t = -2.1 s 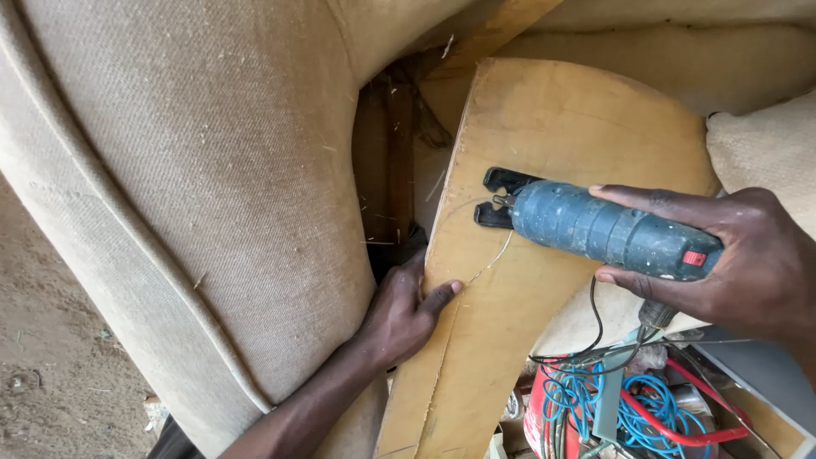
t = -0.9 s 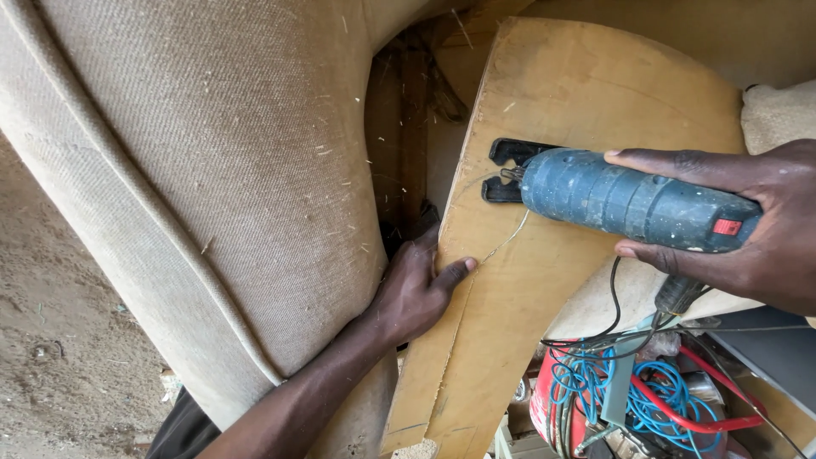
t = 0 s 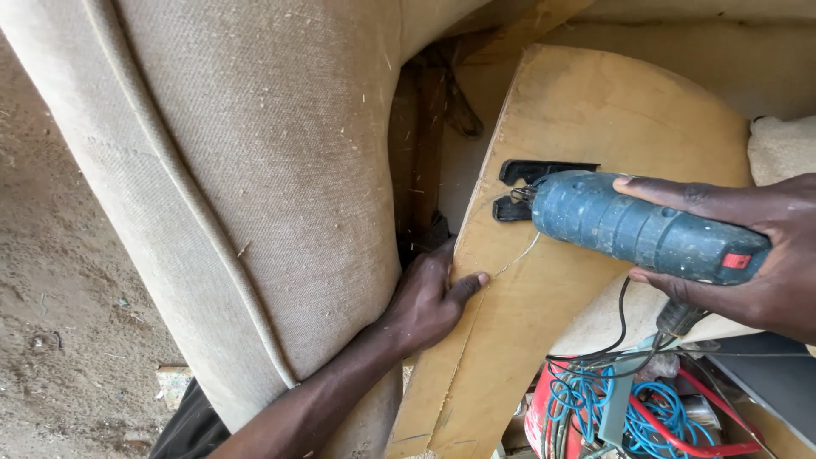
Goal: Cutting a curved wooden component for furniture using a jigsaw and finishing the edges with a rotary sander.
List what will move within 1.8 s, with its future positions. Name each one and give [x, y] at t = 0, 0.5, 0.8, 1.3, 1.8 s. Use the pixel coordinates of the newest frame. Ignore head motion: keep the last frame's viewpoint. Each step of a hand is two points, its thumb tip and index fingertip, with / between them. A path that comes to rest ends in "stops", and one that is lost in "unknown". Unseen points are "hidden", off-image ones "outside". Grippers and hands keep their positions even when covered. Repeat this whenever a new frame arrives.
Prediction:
blue Bosch jigsaw: [631, 226] [635, 224] [637, 225] [653, 225] [650, 227]
right hand: [637, 280]/[622, 187] [640, 280]/[624, 182] [645, 284]/[627, 185] [660, 276]/[641, 189] [658, 282]/[648, 196]

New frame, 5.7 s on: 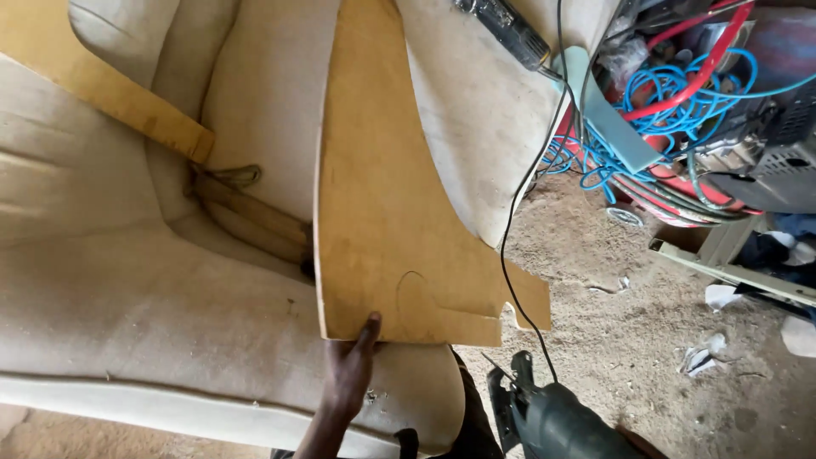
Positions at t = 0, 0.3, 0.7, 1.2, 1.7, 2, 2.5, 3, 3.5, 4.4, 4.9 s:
blue Bosch jigsaw: hidden hidden hidden [539, 427] [554, 401] [554, 397] [559, 398] [543, 378] [539, 376] stops
large curved plywood panel: [380, 223] [384, 219] [424, 233] [447, 233] [447, 247] [458, 265] [459, 272] [455, 269] [455, 275] stops
left hand: [374, 316]/[361, 295] [375, 312]/[360, 292] [439, 342]/[414, 327] [471, 346]/[430, 337] [471, 347]/[432, 334] [475, 350]/[447, 328] [478, 357]/[450, 331] [474, 352]/[462, 346] [467, 351]/[463, 369] [467, 350]/[460, 359] [464, 349]/[457, 364]

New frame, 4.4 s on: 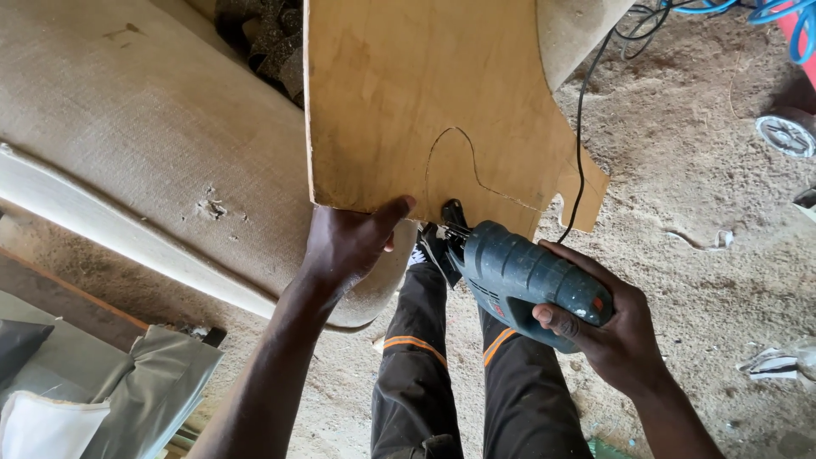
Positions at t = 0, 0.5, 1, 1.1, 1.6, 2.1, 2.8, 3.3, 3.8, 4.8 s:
blue Bosch jigsaw: [520, 275] [521, 274] [521, 268] [521, 269] [522, 268] [520, 268] [520, 265] [518, 263] [517, 260] [519, 255]
large curved plywood panel: [428, 71] [428, 70] [427, 73] [430, 74] [430, 77] [428, 78] [430, 77] [431, 76] [431, 75] [437, 56]
left hand: [410, 198]/[398, 211] [409, 196]/[392, 217] [408, 194]/[392, 208] [408, 193]/[393, 204] [408, 195]/[396, 157] [408, 193]/[396, 162] [408, 194]/[396, 164] [409, 194]/[394, 161] [409, 188]/[397, 159] [338, 146]/[357, 136]
right hand: [537, 310]/[546, 249] [533, 306]/[545, 248] [531, 305]/[544, 244] [533, 303]/[545, 244] [532, 303]/[544, 241] [530, 302]/[545, 240] [529, 300]/[543, 238] [530, 298]/[544, 236] [529, 294]/[545, 234] [529, 290]/[544, 227]

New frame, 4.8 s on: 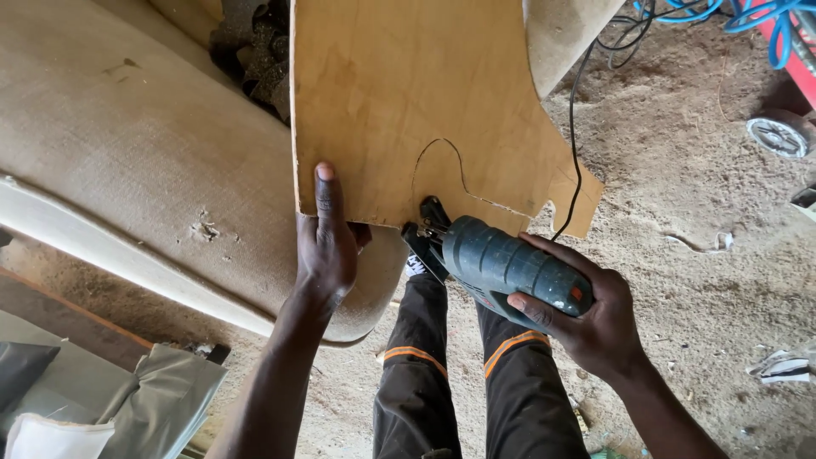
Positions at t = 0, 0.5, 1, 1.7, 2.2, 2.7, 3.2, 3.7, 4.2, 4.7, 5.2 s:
left hand: [321, 170]/[343, 157] [325, 168]/[339, 152] [324, 168]/[341, 152] [325, 166]/[342, 149] [341, 159]/[344, 176] [339, 158]/[335, 175] [337, 162]/[333, 176] [336, 160]/[332, 174] [333, 168]/[336, 181] [332, 169]/[334, 184] [328, 175]/[333, 175]
right hand: [513, 302]/[526, 239] [513, 297]/[527, 236] [513, 294]/[526, 233] [513, 288]/[526, 228] [512, 282]/[528, 226] [513, 280]/[526, 224] [512, 274]/[526, 224] [515, 271]/[527, 225] [514, 268]/[529, 224] [514, 264]/[528, 222] [516, 258]/[527, 225]

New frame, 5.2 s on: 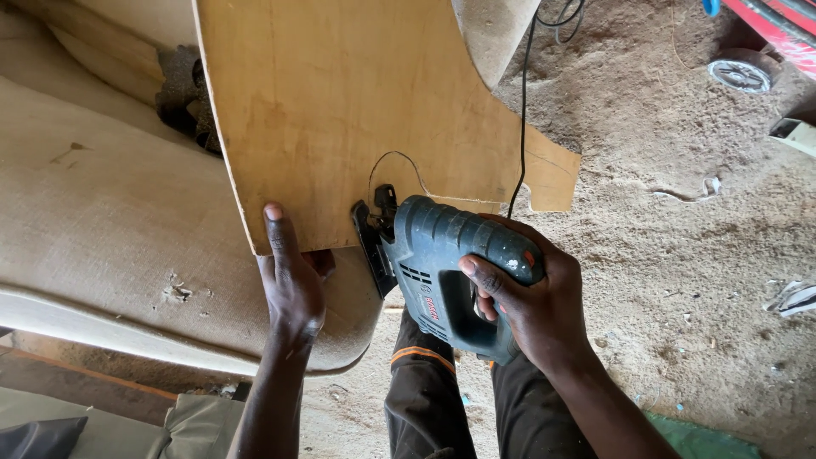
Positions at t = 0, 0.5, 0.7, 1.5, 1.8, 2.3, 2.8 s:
blue Bosch jigsaw: [450, 265] [449, 261] [449, 261] [459, 255] [472, 262] [579, 331] [663, 296]
left hand: [275, 214]/[288, 209] [270, 205]/[286, 203] [270, 202]/[284, 201] [271, 197]/[284, 197] [272, 193]/[285, 194] [281, 197]/[290, 184] [248, 229]/[220, 212]
right hand: [465, 262]/[473, 226] [465, 261]/[473, 225] [465, 257]/[472, 222] [487, 227]/[492, 235] [490, 259]/[492, 246] [583, 341]/[617, 297] [677, 302]/[713, 266]

